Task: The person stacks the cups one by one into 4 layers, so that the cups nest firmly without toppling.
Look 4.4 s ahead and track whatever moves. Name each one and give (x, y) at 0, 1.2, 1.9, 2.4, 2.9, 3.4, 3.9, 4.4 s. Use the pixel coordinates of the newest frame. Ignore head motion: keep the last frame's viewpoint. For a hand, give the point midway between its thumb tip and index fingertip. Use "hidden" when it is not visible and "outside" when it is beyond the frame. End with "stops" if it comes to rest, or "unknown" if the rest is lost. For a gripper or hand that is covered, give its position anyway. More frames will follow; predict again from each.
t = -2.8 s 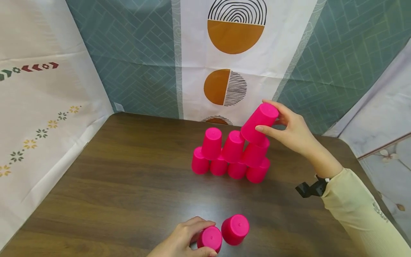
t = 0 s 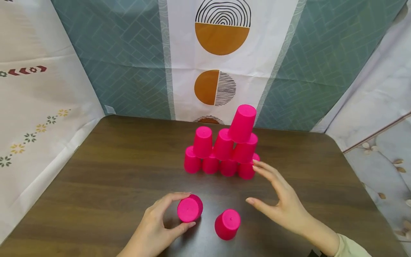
pink plastic cup: (190, 208) (200, 134) (211, 118) (212, 117) (218, 117) stops
left hand: (189, 211) (195, 125) (206, 108) (211, 107) (217, 109) (221, 112) (220, 112) (218, 115)
right hand: (249, 184) (219, 227) (222, 229) (222, 230) (222, 229) (222, 230) (221, 223) (226, 221)

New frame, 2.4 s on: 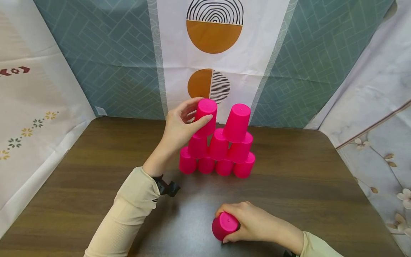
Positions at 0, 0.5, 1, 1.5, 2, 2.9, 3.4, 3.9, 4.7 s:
pink plastic cup: (205, 118) (212, 118) (214, 120) (213, 120) stops
pink plastic cup: (225, 226) (225, 226) (225, 226) (225, 225) (226, 221) (251, 148) (245, 112) (243, 92) (237, 88)
left hand: (204, 107) (211, 109) (214, 112) (214, 112) (212, 115) (191, 136) (219, 116) (201, 124) (199, 133)
right hand: (218, 232) (218, 231) (218, 232) (217, 225) (222, 223) (248, 147) (244, 108) (241, 87) (234, 81)

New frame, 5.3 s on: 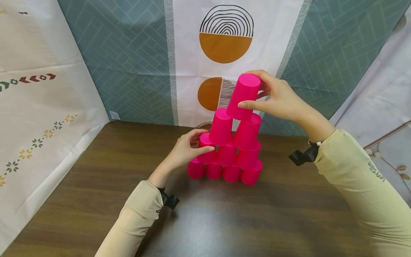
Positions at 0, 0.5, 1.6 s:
right hand: (240, 90) (242, 87) (249, 113)

